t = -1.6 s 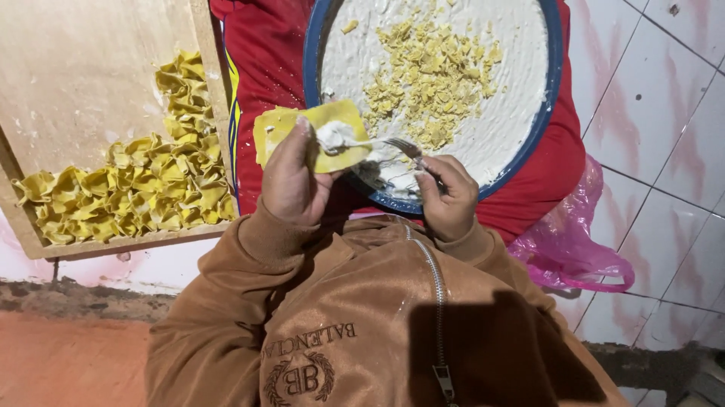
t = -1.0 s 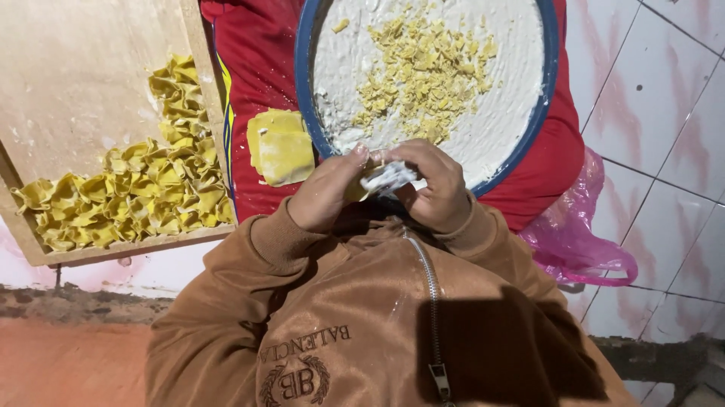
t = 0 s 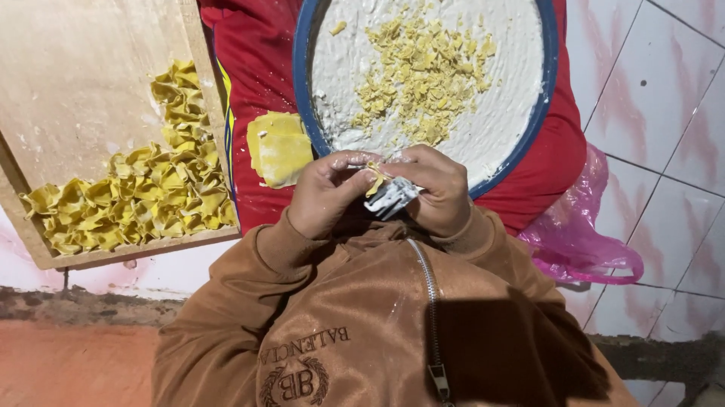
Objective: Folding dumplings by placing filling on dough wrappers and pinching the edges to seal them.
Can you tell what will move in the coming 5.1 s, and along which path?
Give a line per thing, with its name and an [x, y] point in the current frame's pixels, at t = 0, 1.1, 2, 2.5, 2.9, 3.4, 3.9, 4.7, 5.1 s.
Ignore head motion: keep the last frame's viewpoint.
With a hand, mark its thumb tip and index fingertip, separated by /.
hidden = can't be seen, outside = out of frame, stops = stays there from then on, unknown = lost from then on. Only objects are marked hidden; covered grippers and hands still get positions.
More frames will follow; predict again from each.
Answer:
metal fork: [402, 191] [413, 146] [443, 146] [447, 155] [449, 152] [429, 167] [402, 173] [392, 178] [386, 155]
yellow dumpling wrapper: [375, 177] [386, 164] [307, 146] [83, 176] [85, 177] hidden hidden hidden hidden
yellow dumpling wrapper: [282, 154] [282, 154] [282, 154] [282, 154] [282, 154] [287, 139] [293, 146] [273, 145] [358, 149]
left hand: [376, 169]/[373, 150] [376, 170]/[373, 160] [311, 152]/[300, 148] [95, 170]/[82, 176] [100, 169]/[92, 170] [312, 164]/[310, 161] [283, 160]/[285, 159] [255, 145]/[268, 139] [331, 132]/[361, 126]
right hand: [378, 183]/[382, 169] [388, 178]/[400, 155] [420, 155]/[420, 149] [429, 161]/[425, 162] [434, 162]/[431, 152] [445, 177]/[441, 169] [421, 180]/[410, 179] [398, 182]/[390, 178] [397, 165]/[392, 152]

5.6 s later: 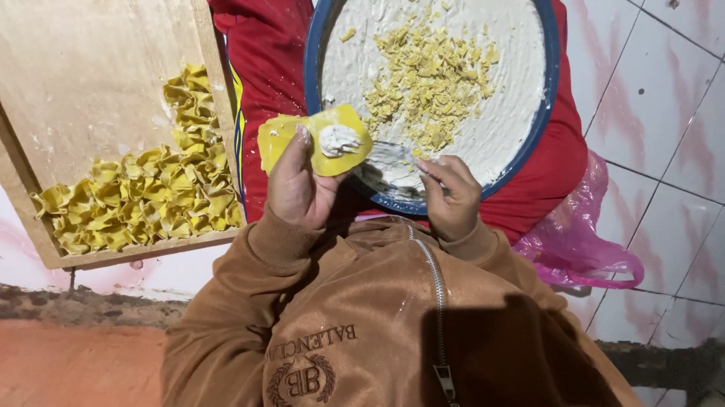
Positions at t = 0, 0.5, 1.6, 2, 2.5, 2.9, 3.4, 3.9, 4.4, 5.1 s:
metal fork: [408, 156] [401, 185] [406, 198] [424, 160] [431, 152] [409, 155] [433, 146] [452, 160] [442, 158] [409, 169]
yellow dumpling wrapper: [338, 140] [371, 182] [381, 181] [381, 174] [390, 167] [393, 165] [332, 156] [55, 178] [77, 168] hidden
yellow dumpling wrapper: [279, 142] [279, 142] [279, 142] [279, 142] [279, 142] [279, 142] [279, 142] [279, 142] [279, 142] [297, 147]
left hand: [306, 126]/[327, 113] [355, 164]/[376, 186] [383, 179]/[382, 159] [373, 173]/[378, 161] [380, 171]/[374, 154] [379, 173]/[385, 152] [337, 159]/[332, 152] [62, 180]/[54, 179] [91, 168]/[76, 164] [306, 169]/[304, 166]
right hand: [422, 172]/[418, 164] [382, 180]/[385, 167] [386, 190]/[388, 176] [405, 168]/[401, 161] [398, 172]/[404, 159] [396, 164]/[397, 160] [411, 159]/[412, 150] [432, 173]/[433, 164] [443, 175]/[439, 149] [428, 182]/[423, 182]

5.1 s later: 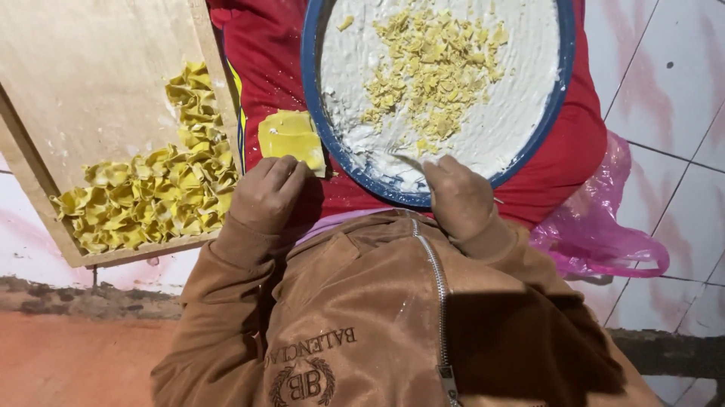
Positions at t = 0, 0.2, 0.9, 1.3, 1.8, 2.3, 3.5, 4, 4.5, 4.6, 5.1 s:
metal fork: [412, 163] [419, 170] [408, 172] [388, 151] [406, 168] [394, 176] [419, 148] [428, 147] [407, 151] [404, 151] [453, 143]
yellow dumpling wrapper: [293, 147] [294, 144] [300, 133] [357, 141] [371, 149] [370, 183] [386, 166] [391, 167] [397, 163] [397, 163] [289, 141]
left hand: [305, 168]/[303, 165] [297, 162]/[294, 162] [299, 137]/[291, 118] [328, 123]/[359, 119] [352, 140]/[371, 132] [358, 157]/[374, 159] [373, 163]/[378, 154] [381, 168]/[376, 153] [380, 176]/[385, 156] [385, 174]/[389, 153] [293, 147]/[281, 145]
right hand: [432, 176]/[427, 175] [443, 181]/[437, 183] [419, 175]/[411, 168] [406, 161]/[403, 150] [401, 170]/[404, 155] [396, 163]/[392, 158] [407, 158]/[407, 146] [403, 162]/[407, 165] [398, 157]/[400, 156] [396, 156]/[396, 155] [435, 154]/[435, 148]

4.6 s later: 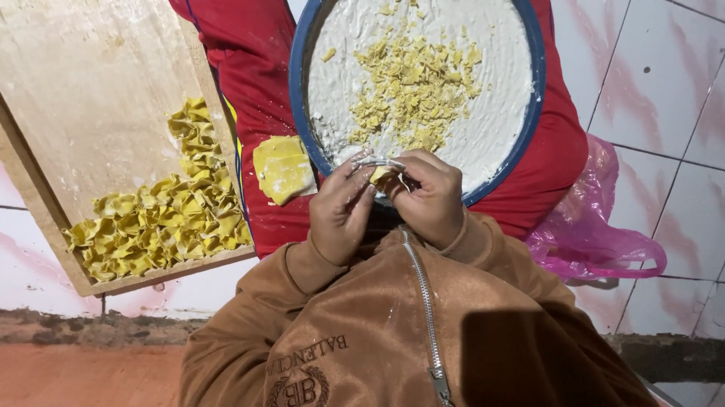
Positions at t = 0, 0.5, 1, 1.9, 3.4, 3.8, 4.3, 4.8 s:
metal fork: [389, 163] [436, 153] [441, 161] [409, 171] [382, 165] [370, 167] [404, 163] [387, 177]
yellow dumpling wrapper: [382, 174] [282, 160] [163, 166] hidden hidden hidden hidden hidden
yellow dumpling wrapper: [284, 171] [284, 171] [284, 171] [284, 159] [275, 159] [341, 163] [337, 161] [362, 195]
left hand: [373, 186]/[375, 166] [285, 166]/[274, 164] [167, 163]/[163, 165] [315, 182]/[310, 182] [234, 151]/[260, 138] [312, 150]/[337, 137] [305, 151]/[330, 136] [356, 174]/[374, 185]
right hand: [382, 168]/[381, 166] [420, 164]/[419, 159] [428, 172]/[428, 174] [421, 182]/[417, 171] [395, 177]/[389, 169] [390, 174]/[384, 167] [405, 176]/[403, 169] [378, 181]/[381, 165]

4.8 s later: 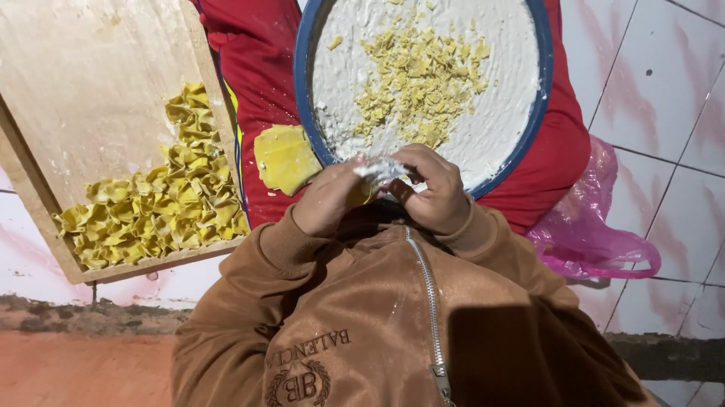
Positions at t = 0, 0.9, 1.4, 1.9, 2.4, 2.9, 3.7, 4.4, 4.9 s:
metal fork: [389, 170] [386, 188] [413, 153] [410, 150] [398, 152] [397, 154] [406, 146] [420, 136] [426, 144]
yellow dumpling wrapper: [362, 188] [370, 176] [374, 178] [378, 172] [384, 168] [369, 170] [372, 172] [272, 148] [168, 138]
left hand: [356, 166]/[374, 178] [376, 176]/[376, 161] [369, 174]/[373, 160] [371, 174]/[365, 159] [378, 185]/[381, 164] [361, 172]/[355, 155] [374, 178]/[370, 158] [284, 151]/[287, 146] [176, 141]/[172, 143]
right hand: [380, 174]/[383, 157] [389, 174]/[383, 170] [396, 163]/[394, 164] [384, 174]/[392, 164] [390, 163]/[387, 157] [390, 172]/[388, 157] [389, 163]/[388, 154] [403, 159]/[399, 152] [415, 167]/[411, 160]

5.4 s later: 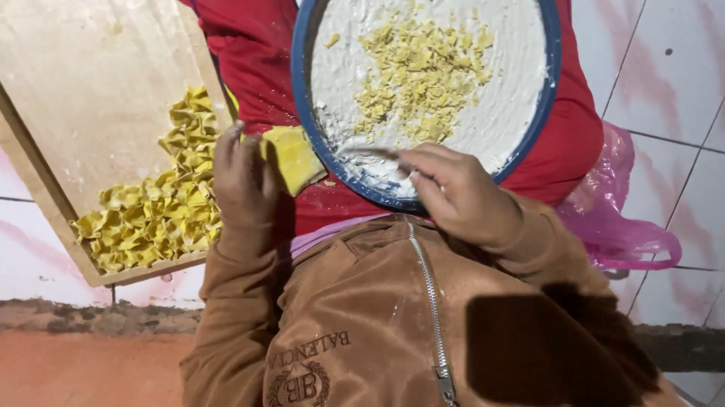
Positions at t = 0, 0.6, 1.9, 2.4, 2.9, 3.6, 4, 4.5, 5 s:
metal fork: [387, 154] [545, 294] [384, 178] [375, 152] [372, 158] [377, 175] [403, 146] [387, 169] [409, 142]
yellow dumpling wrapper: [292, 158] [282, 144] [276, 158] [317, 148] [328, 144] [357, 175] [367, 159] [367, 162] [372, 164]
left hand: [267, 144]/[263, 135] [306, 171]/[299, 167] [257, 163]/[254, 150] [303, 142]/[311, 145] [299, 134]/[323, 121] [350, 146]/[373, 169] [345, 156]/[362, 157] [368, 165]/[369, 150] [368, 161]/[369, 151]
right hand: [416, 173]/[391, 165] [462, 195]/[415, 174] [392, 182]/[387, 181] [389, 167]/[382, 158] [392, 169]/[388, 162] [379, 165]/[377, 158] [390, 148]/[394, 147] [376, 164]/[374, 157] [393, 151]/[396, 157]

